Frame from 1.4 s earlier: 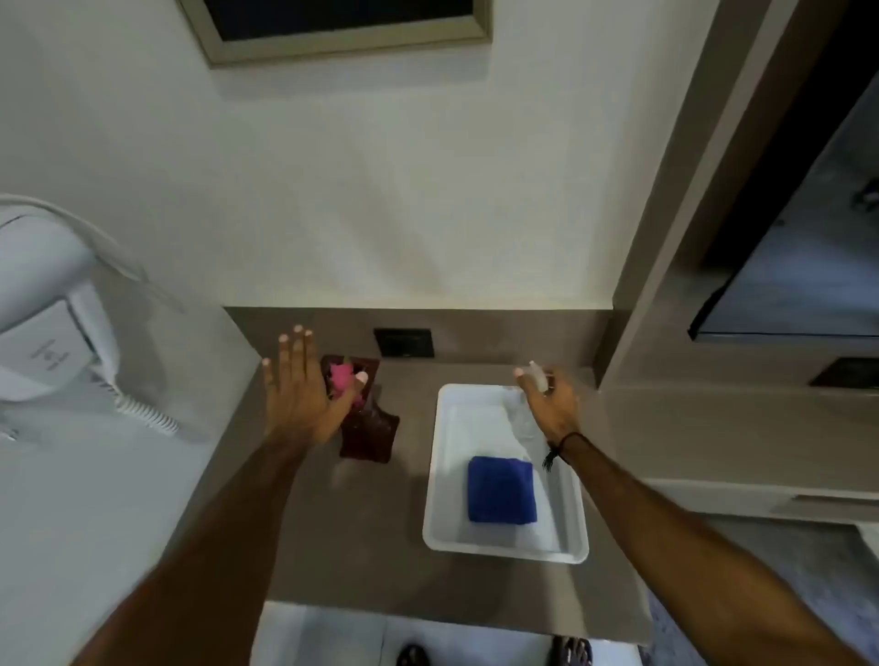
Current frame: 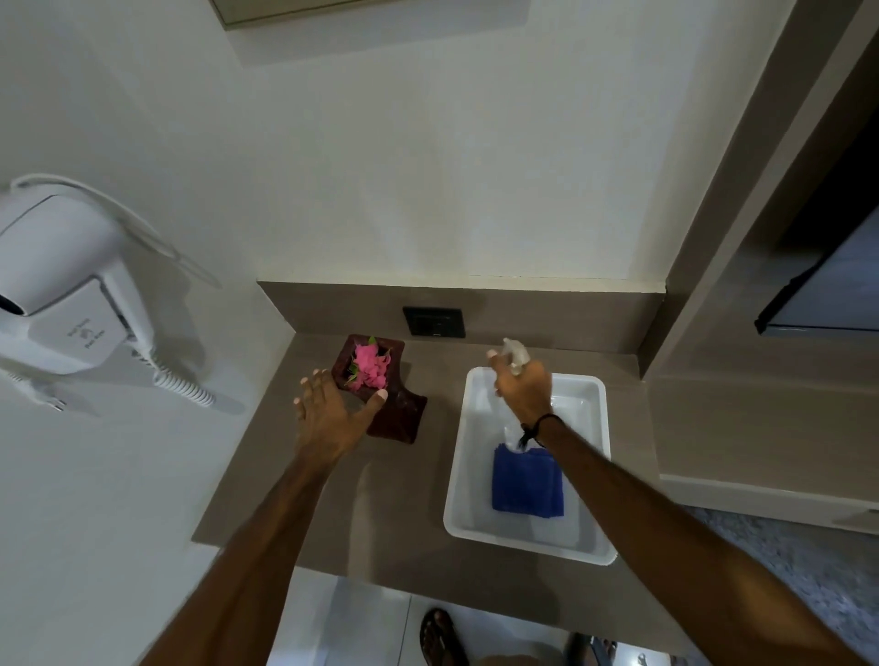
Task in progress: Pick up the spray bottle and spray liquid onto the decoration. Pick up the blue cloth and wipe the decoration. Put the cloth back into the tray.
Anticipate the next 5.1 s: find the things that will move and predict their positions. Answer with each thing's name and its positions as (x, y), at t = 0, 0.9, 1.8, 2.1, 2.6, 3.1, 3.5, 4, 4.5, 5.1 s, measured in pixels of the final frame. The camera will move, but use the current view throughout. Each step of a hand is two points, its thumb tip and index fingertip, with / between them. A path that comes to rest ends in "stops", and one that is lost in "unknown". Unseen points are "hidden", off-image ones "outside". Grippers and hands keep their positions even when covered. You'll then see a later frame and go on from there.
clear spray bottle: (516, 398) (555, 391) stops
blue cloth: (527, 482) (523, 479) (408, 399) (406, 402) (402, 394) (414, 404) (404, 388) (409, 404) (432, 384) (533, 479)
left hand: (382, 392)/(330, 369) (382, 391)/(327, 368) (382, 388)/(337, 372) (382, 389)/(334, 366) (380, 393)/(331, 368) (383, 390)/(326, 364) (383, 389)/(326, 364) (384, 389)/(325, 363) (397, 370)/(342, 350) (513, 485)/(503, 451)
right hand: (494, 355)/(498, 372) (515, 485)/(549, 454) (407, 399)/(413, 390) (410, 409)/(409, 408) (406, 404)/(397, 393) (417, 415)/(417, 415) (404, 391)/(402, 377) (414, 405)/(417, 405) (438, 385)/(438, 366) (540, 487)/(554, 453)

